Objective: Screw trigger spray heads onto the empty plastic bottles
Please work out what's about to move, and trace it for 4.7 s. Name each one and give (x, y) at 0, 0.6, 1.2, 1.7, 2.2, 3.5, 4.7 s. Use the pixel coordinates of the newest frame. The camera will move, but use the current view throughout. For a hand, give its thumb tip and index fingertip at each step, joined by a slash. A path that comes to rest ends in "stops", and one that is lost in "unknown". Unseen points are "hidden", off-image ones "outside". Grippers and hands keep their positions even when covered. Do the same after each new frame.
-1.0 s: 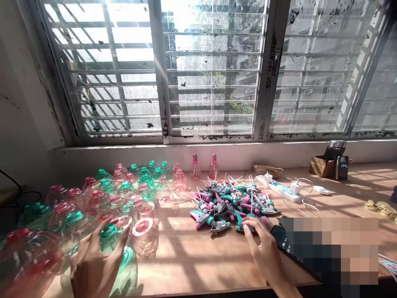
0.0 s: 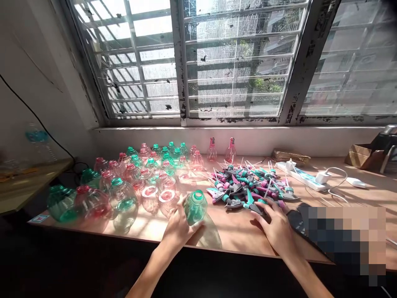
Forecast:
green plastic bottle: (195, 208) (209, 206) (210, 206) (217, 213) (216, 215) (220, 224) (222, 226)
teal and grey trigger spray head: (257, 208) (275, 207) (280, 208) (251, 212) (257, 218) (263, 222) (264, 219)
left hand: (199, 221)/(190, 197) (204, 218)/(205, 195) (203, 217)/(204, 193) (205, 216)/(207, 197) (208, 224)/(203, 198) (207, 232)/(206, 204) (209, 237)/(208, 203)
right hand: (254, 210)/(254, 204) (284, 202)/(273, 198) (283, 204)/(275, 201) (249, 216)/(241, 214) (242, 224)/(240, 228) (244, 225)/(243, 229) (246, 222)/(244, 226)

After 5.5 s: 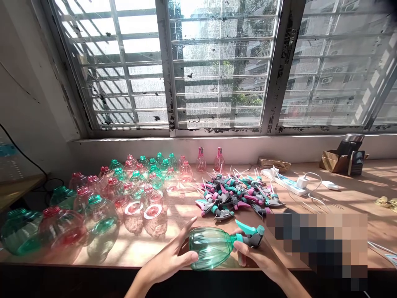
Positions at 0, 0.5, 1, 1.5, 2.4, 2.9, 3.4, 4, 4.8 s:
green plastic bottle: (210, 248) (211, 242) (211, 242) (213, 236) stops
left hand: (195, 254)/(196, 217) (201, 272)/(196, 217) (199, 262)/(196, 217) stops
right hand: (234, 241)/(235, 254) (236, 238)/(232, 241) (237, 237)/(233, 238) (237, 236)/(235, 241) (235, 238)/(233, 241) (237, 237)/(235, 243) (239, 236)/(234, 237) (238, 237)/(234, 239) (238, 236)/(239, 248)

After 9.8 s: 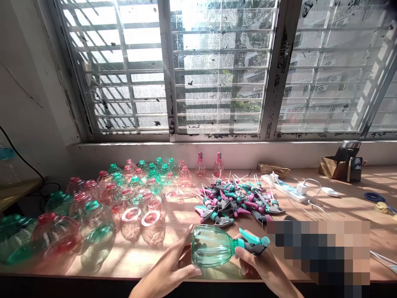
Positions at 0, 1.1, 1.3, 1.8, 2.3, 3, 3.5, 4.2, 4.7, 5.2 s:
right hand: (234, 244)/(237, 256) (237, 244)/(238, 259) (236, 244)/(238, 256) (238, 244)/(238, 259) (237, 244)/(237, 256) (236, 245)/(239, 264) (233, 246)/(231, 248) (232, 247)/(235, 255) (233, 245)/(232, 247) unknown

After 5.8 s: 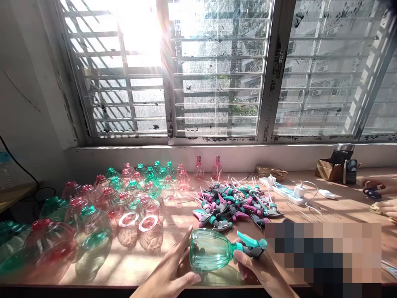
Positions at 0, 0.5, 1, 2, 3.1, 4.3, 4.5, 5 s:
right hand: (235, 250)/(231, 254) (236, 250)/(238, 267) unknown

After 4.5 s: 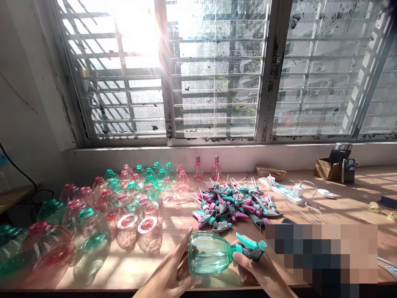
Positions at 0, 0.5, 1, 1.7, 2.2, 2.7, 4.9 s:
right hand: (234, 251)/(235, 269) (234, 250)/(232, 265) (234, 250)/(234, 267) (232, 253)/(231, 256) (232, 252)/(232, 254) (232, 252)/(233, 264) (234, 251)/(231, 255)

